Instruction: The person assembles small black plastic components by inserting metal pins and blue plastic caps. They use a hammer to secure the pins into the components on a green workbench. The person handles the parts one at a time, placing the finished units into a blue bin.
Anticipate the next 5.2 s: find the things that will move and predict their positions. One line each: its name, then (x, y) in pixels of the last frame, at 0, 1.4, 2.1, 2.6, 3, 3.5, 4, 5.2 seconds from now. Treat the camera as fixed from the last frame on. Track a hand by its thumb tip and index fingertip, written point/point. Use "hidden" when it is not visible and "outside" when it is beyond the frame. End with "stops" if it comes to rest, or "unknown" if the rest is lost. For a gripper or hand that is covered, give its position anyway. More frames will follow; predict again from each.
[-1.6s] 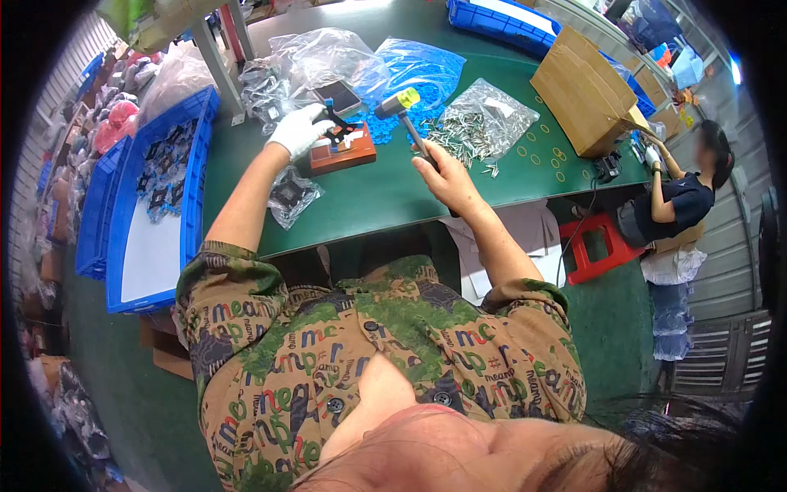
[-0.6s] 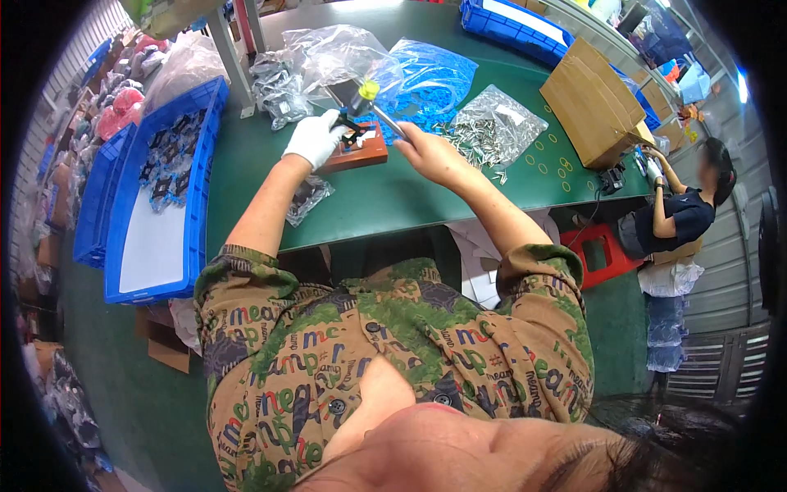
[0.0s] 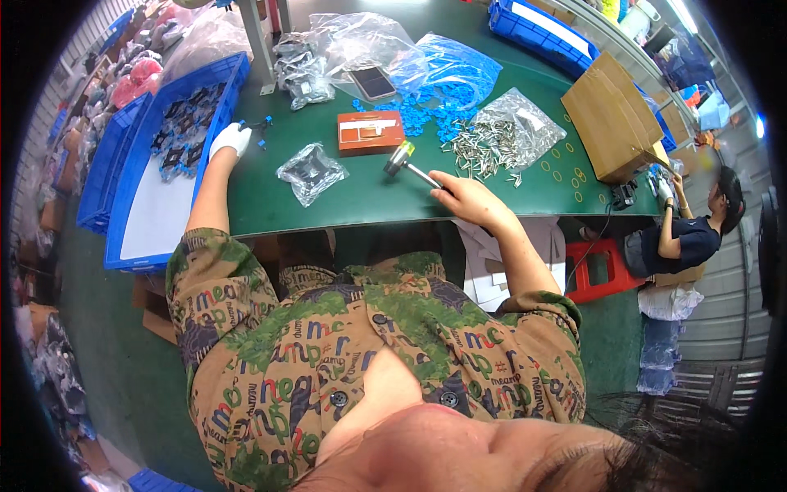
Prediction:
black cross bracket: (311, 171) (307, 138) (325, 128) (305, 159) (300, 152) (290, 158) (297, 170) (386, 206)
small clear plastic bag: (311, 173) (291, 127) (294, 137) (307, 174) (329, 129) (367, 70) (364, 63) hidden
left hand: (251, 124)/(242, 125) (304, 138)/(305, 128) (303, 133)/(315, 124) (309, 164)/(307, 147) (288, 154)/(290, 140) (274, 162)/(283, 150) (281, 173)/(289, 153) (374, 201)/(383, 193)
right hand: (434, 194)/(432, 176) (317, 116)/(319, 103) (316, 148)/(316, 153) (327, 167)/(338, 162) (359, 108)/(350, 118) (388, 74)/(381, 73) (375, 81)/(375, 69) (457, 172)/(453, 168)

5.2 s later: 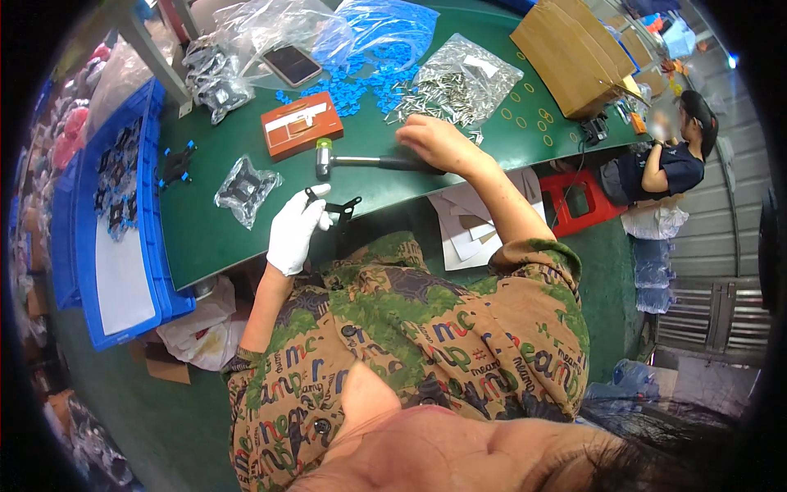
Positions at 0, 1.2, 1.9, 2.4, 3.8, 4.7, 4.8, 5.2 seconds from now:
black cross bracket: (332, 209) (326, 222) (338, 254) (341, 273) (336, 277) (344, 274) stops
small blue plastic cap: hidden hidden hidden hidden (332, 191) (334, 240) (335, 246) (334, 254)
small metal pin: hidden hidden (330, 241) (332, 258) (328, 252) (335, 254) (335, 253) hidden
left hand: (319, 204)/(327, 191) (332, 217)/(330, 218) (333, 253)/(341, 258) (332, 268)/(340, 274) (330, 264)/(337, 272) (335, 265)/(339, 273) (335, 265)/(340, 274) (336, 274)/(341, 272)
right hand: (403, 145)/(398, 142) (338, 211)/(331, 205) (338, 241)/(328, 233) (338, 255)/(328, 248) (336, 183)/(331, 179) (339, 256)/(342, 249) (340, 248)/(341, 244) (340, 260)/(343, 257)

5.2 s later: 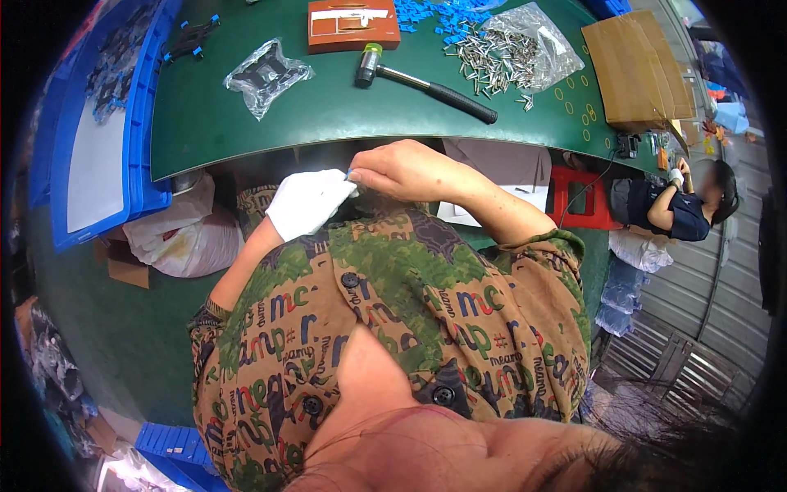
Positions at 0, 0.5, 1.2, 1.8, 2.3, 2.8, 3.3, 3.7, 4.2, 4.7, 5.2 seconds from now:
black cross bracket: (352, 200) (353, 202) (352, 200) (331, 169) (337, 162) (344, 157) (343, 155) (344, 158) (347, 178) (352, 188) (343, 188)
small metal pin: hidden hidden hidden hidden hidden hidden (335, 132) (334, 144) (334, 157) (342, 165) (337, 154)
left hand: (341, 194)/(347, 193) (351, 192)/(345, 195) (347, 195)/(342, 202) (319, 175)/(331, 148) (324, 149)/(339, 139) (334, 145)/(345, 143) (338, 147)/(337, 144) (341, 147)/(338, 138) (336, 167)/(348, 166) (342, 175)/(353, 177) (339, 166)/(349, 172)
right hand: (357, 179)/(357, 176) (360, 178)/(362, 176) (349, 183)/(372, 199) (443, 56)/(441, 49) (443, 56)/(443, 54) (438, 54)/(433, 50) (350, 140)/(343, 138) (347, 144)/(342, 134) (352, 159)/(333, 144) (358, 167)/(341, 155) (432, 40)/(429, 34)

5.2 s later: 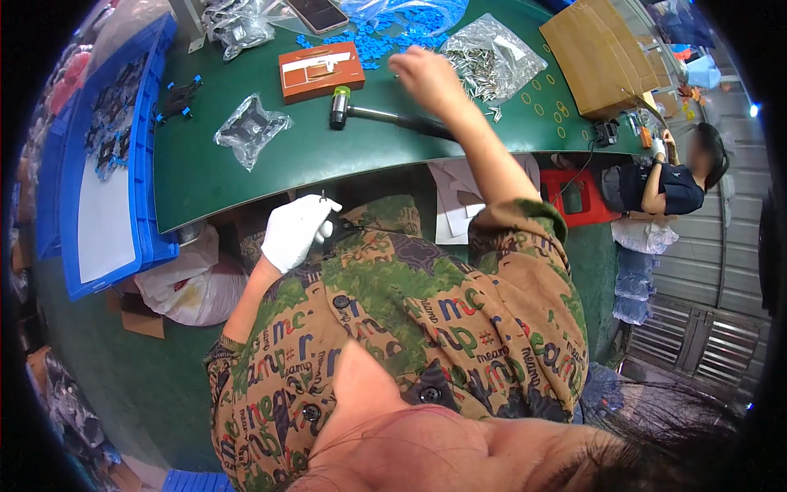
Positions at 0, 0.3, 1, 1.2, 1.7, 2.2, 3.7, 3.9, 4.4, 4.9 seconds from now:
black cross bracket: (333, 225) (331, 225) (333, 226) (335, 227) (340, 227) (344, 230) (323, 202) (330, 198) (335, 194) (340, 195)
small blue plastic cap: hidden hidden hidden hidden hidden (337, 201) (327, 234) (334, 230) (337, 223) (338, 225)
small metal pin: (323, 194) (322, 195) (322, 195) (324, 196) (327, 199) (336, 209) hidden hidden hidden hidden
left hand: (327, 205)/(337, 210) (325, 206)/(334, 210) (326, 208)/(335, 211) (327, 208)/(337, 211) (330, 210)/(339, 216) (336, 216)/(344, 224) (303, 196)/(310, 173) (312, 187)/(323, 173) (314, 183)/(326, 169) (321, 186)/(331, 176)
right hand: (393, 73)/(391, 68) (396, 62)/(393, 60) (380, 62)/(398, 60) (389, 65)/(403, 62) (394, 67)/(401, 65) (349, 203)/(351, 198) (395, 78)/(394, 73) (395, 79)/(394, 75) (399, 74)/(394, 71) (376, 92)/(370, 89)

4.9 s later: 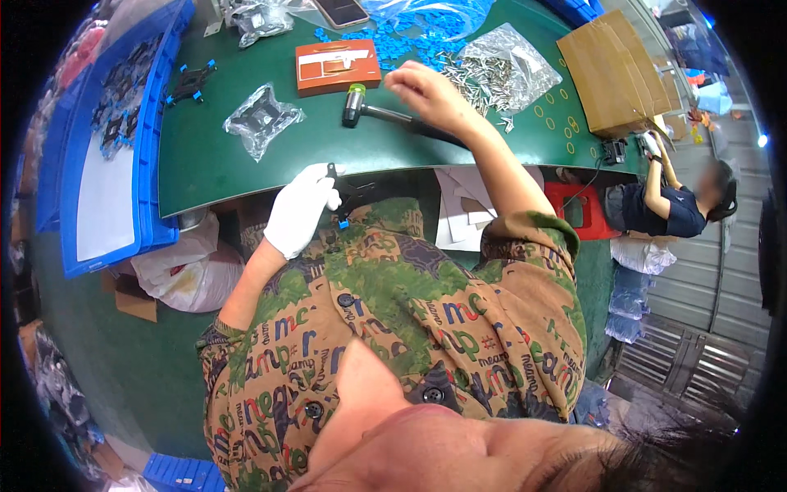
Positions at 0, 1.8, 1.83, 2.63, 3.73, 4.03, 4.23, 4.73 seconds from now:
black cross bracket: (347, 193) (346, 232) (346, 232) (338, 233) (341, 236) (343, 236) (340, 236) (348, 234)
small metal pin: hidden (332, 201) (331, 200) (341, 199) (342, 200) (345, 201) (343, 200) (347, 207)
left hand: (328, 183)/(339, 173) (332, 211)/(344, 217) (331, 210)/(344, 216) (342, 212)/(344, 224) (342, 212)/(345, 224) (345, 213)/(346, 224) (343, 212)/(346, 224) (348, 216)/(349, 227)
right hand: (392, 92)/(386, 88) (340, 202)/(332, 192) (339, 202)/(330, 192) (395, 67)/(408, 65) (404, 69)/(399, 62) (390, 71)/(412, 73) (395, 75)/(410, 74) (361, 201)/(364, 196)

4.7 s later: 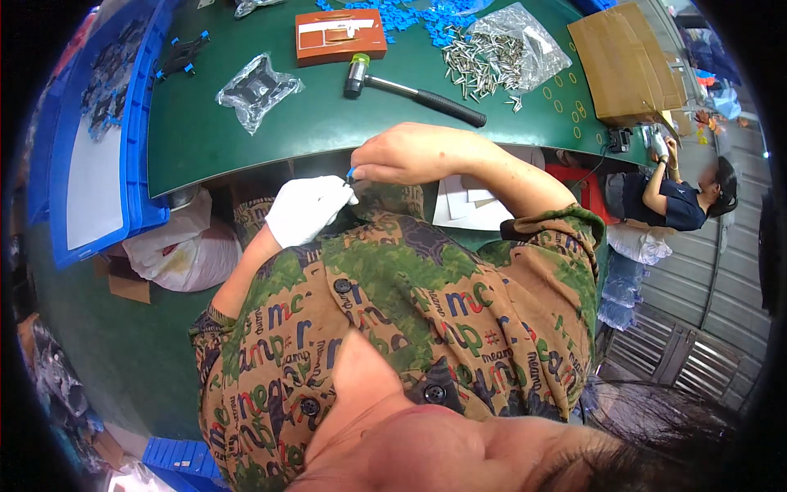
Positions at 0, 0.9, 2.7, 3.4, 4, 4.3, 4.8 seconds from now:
black cross bracket: (347, 210) (349, 217) (345, 175) (345, 194) (337, 204) (338, 217) (335, 216)
small blue plastic cap: hidden hidden hidden (368, 199) (356, 210) (359, 224) (358, 222)
small blue plastic cap: (350, 173) hidden (337, 206) (328, 224) (315, 232) hidden hidden
small metal pin: hidden hidden hidden (331, 168) (325, 171) (325, 184) (330, 181)
left hand: (347, 191)/(348, 203) (352, 201)/(345, 211) (335, 169)/(332, 168) (331, 182)/(344, 177) (325, 181)/(335, 186) (326, 194)/(334, 203) (329, 192)/(337, 201)
right hand: (361, 176)/(364, 171) (354, 196)/(374, 194) (342, 166)/(341, 151) (348, 168)/(329, 158) (337, 172)/(331, 163) (333, 183)/(329, 175) (401, 86)/(399, 74)

